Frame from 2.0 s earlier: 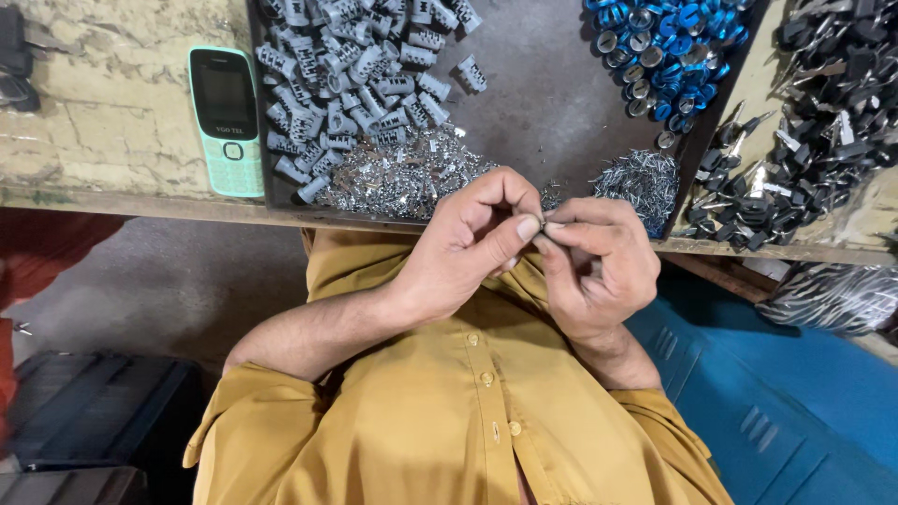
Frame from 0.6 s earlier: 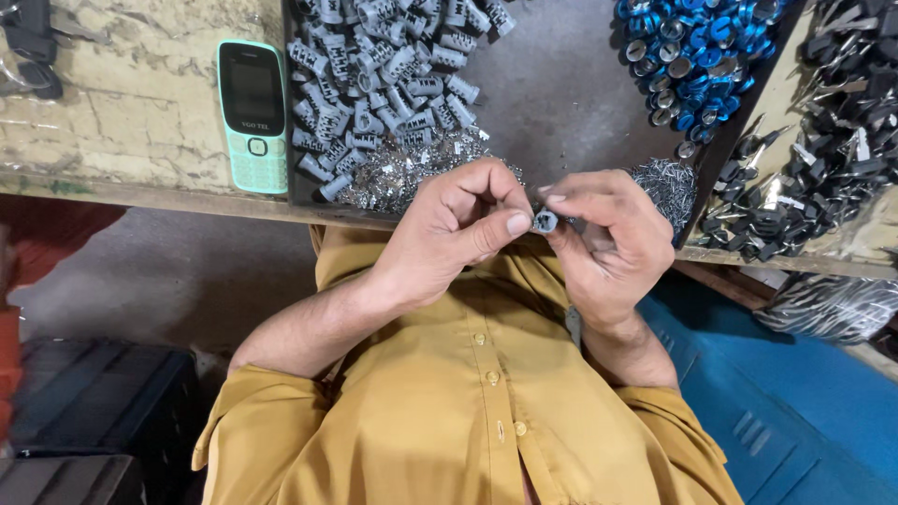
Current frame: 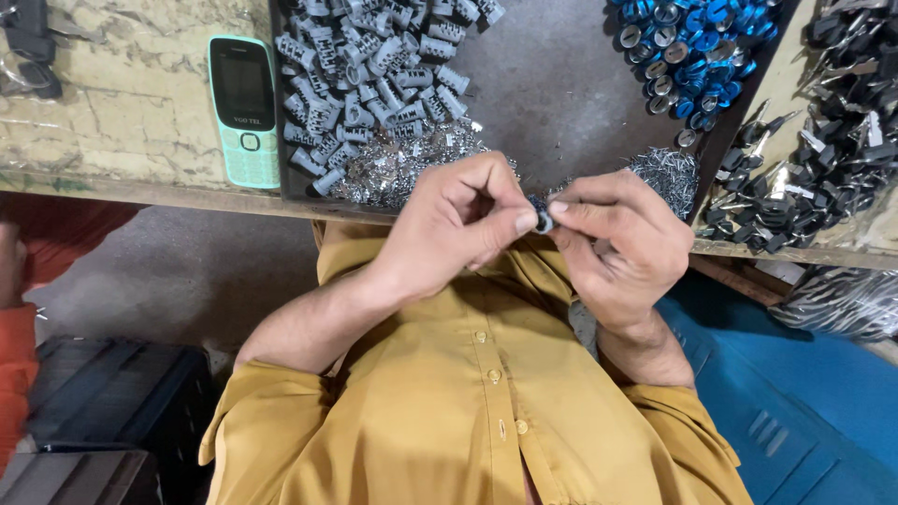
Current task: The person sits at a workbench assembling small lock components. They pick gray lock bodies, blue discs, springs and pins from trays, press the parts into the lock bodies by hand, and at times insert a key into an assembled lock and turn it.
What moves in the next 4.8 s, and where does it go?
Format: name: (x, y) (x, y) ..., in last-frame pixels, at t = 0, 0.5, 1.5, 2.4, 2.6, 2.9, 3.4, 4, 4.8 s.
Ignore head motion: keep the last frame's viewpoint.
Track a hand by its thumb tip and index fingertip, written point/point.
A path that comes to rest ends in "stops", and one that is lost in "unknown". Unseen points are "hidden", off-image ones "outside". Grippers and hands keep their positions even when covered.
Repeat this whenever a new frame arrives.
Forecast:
left hand: (535, 220)/(515, 220) (509, 201)/(501, 197) (517, 189)/(503, 183) (540, 215)/(541, 189) (537, 213)/(536, 194) (523, 229)/(513, 217) (529, 226)/(515, 218) (537, 218)/(540, 201) (541, 210)/(550, 194)
right hand: (555, 212)/(565, 205) (549, 196)/(567, 163) (694, 11)/outside (553, 183)/(555, 168) (559, 182)/(562, 161) (552, 207)/(569, 162) (540, 221)/(544, 200) (631, 198)/(665, 167) outside

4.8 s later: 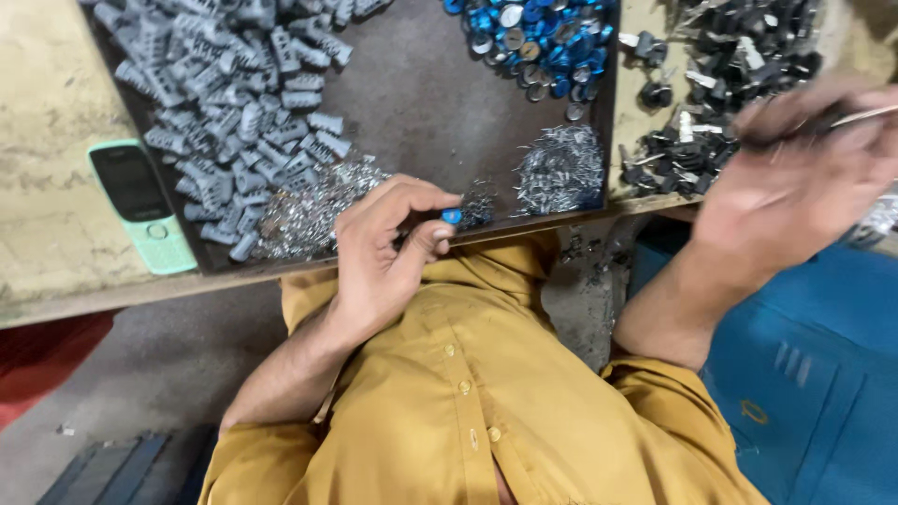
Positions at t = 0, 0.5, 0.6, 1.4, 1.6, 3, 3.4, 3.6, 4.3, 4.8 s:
gray lock cylinder: hidden hidden hidden (410, 163) (385, 80) stops
blue disc cap: (452, 216) (451, 230) (449, 222) (430, 155) hidden (397, 65) stops
bunch of black-headed keys: (811, 126) (516, 221) (467, 236) (454, 153) (435, 82) (423, 49) stops
left hand: (448, 221)/(452, 204) (438, 233)/(444, 208) (443, 242)/(446, 218) (415, 212)/(390, 169) (338, 195)/(312, 177) (391, 242)/(376, 231) (390, 251)/(386, 242) (380, 242)/(372, 234) (395, 245)/(385, 232) (446, 270)/(452, 265)
right hand: (823, 117)/(815, 109) (479, 235)/(475, 225) (471, 239)/(475, 218) (450, 168)/(450, 142) (437, 122)/(423, 82) (410, 228)/(406, 218) (411, 239)/(407, 234) (415, 220)/(413, 212) (422, 227)/(419, 221) (448, 269)/(466, 256)

